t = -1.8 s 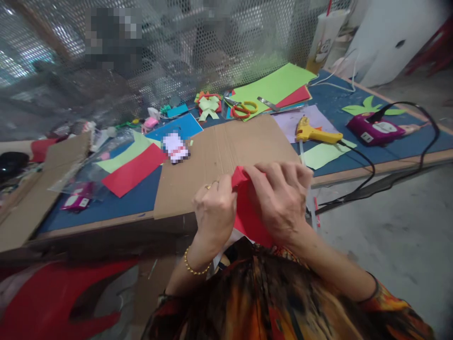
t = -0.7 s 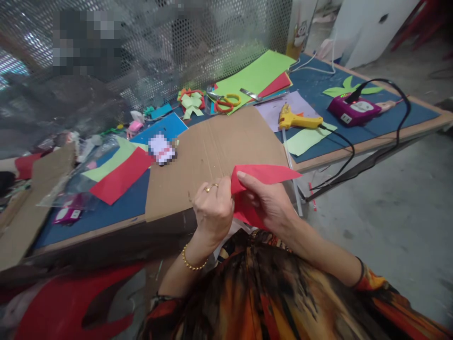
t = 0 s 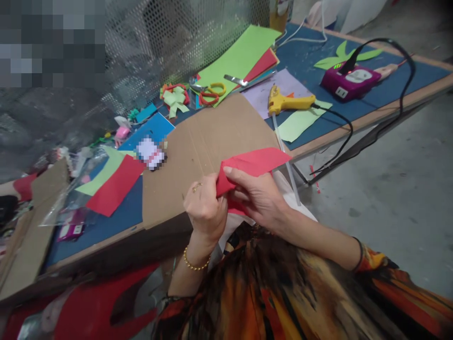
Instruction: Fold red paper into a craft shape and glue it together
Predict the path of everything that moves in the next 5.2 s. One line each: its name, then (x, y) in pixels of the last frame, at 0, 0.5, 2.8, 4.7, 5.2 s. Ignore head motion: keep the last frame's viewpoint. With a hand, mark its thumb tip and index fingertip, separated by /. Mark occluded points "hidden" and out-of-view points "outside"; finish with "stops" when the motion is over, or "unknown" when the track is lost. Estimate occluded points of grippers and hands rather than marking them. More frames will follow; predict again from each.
folded red paper: (246, 174) (240, 175) (242, 208) (247, 201) (244, 193)
left hand: (225, 179)/(224, 178) (212, 179)/(214, 185) (234, 188)/(224, 191) (232, 184)/(223, 184) (238, 178)/(237, 184)
right hand: (221, 168)/(240, 178) (215, 173)/(224, 188) (229, 168)/(226, 170) unknown

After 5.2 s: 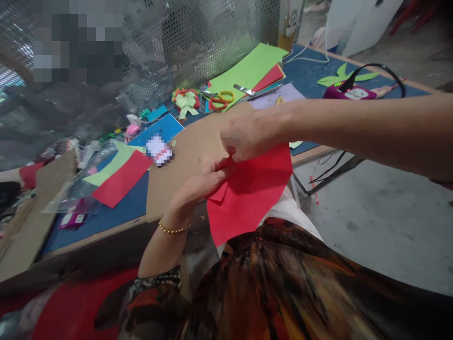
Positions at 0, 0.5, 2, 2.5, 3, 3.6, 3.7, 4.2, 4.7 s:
folded red paper: (248, 189) hidden (227, 161) (219, 146) (240, 143) (232, 145) (236, 144) (232, 158) (234, 160)

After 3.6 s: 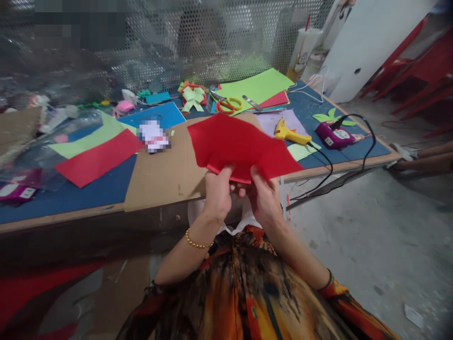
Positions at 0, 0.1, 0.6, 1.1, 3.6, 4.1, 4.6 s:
folded red paper: (241, 149) (244, 149) (238, 161) (239, 164) (243, 167) (222, 153) (213, 196)
left hand: (237, 163)/(233, 171) (237, 161)/(233, 168) (238, 163)/(226, 172) (237, 160)/(225, 175) (242, 159)/(229, 178) (208, 150)/(201, 140) unknown
right hand: (242, 169)/(247, 176) (238, 172)/(244, 179) (238, 171)/(242, 188) (240, 173)/(244, 191) (244, 166)/(241, 190) (266, 178)/(262, 175) (217, 174)/(221, 172)

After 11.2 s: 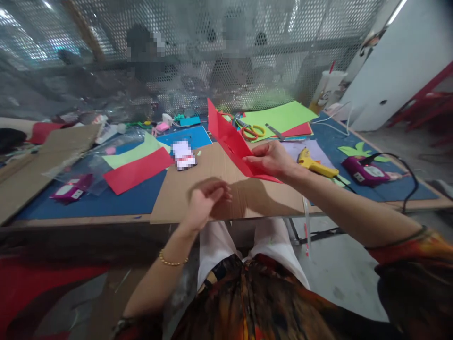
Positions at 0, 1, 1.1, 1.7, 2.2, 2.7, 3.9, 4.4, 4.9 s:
folded red paper: (235, 146) (226, 137) (229, 128) (234, 127) (253, 140) (253, 158) (252, 156) (248, 160) (251, 152)
left hand: (227, 183)/(224, 183) (243, 166)/(235, 158) (242, 164)/(233, 152) (239, 146)/(234, 142) (236, 160)/(231, 156) (240, 169)/(237, 167) (240, 160)/(233, 166) stops
right hand: (242, 159)/(259, 165) (234, 153)/(231, 158) (236, 149)/(233, 156) (236, 134)/(236, 136) (255, 144)/(257, 146) (262, 167)/(267, 165) (244, 167)/(252, 172) (255, 166)/(258, 165) (253, 161)/(257, 160)

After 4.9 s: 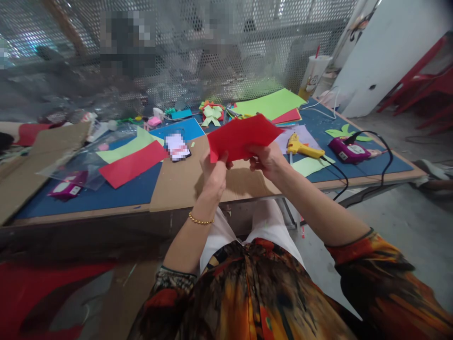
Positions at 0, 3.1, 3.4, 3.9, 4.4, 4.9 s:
folded red paper: (241, 138) (231, 138) (228, 139) (232, 141) (227, 161) (232, 170)
left hand: (228, 149)/(223, 152) (231, 155)/(230, 156) (236, 154)/(232, 154) (232, 159)/(228, 158) (215, 180)/(207, 172) (221, 186)/(222, 176)
right hand: (243, 146)/(247, 145) (242, 151)/(243, 157) (240, 150)/(245, 159) (246, 150)/(246, 148) (247, 160)/(249, 156) (237, 171)/(237, 172)

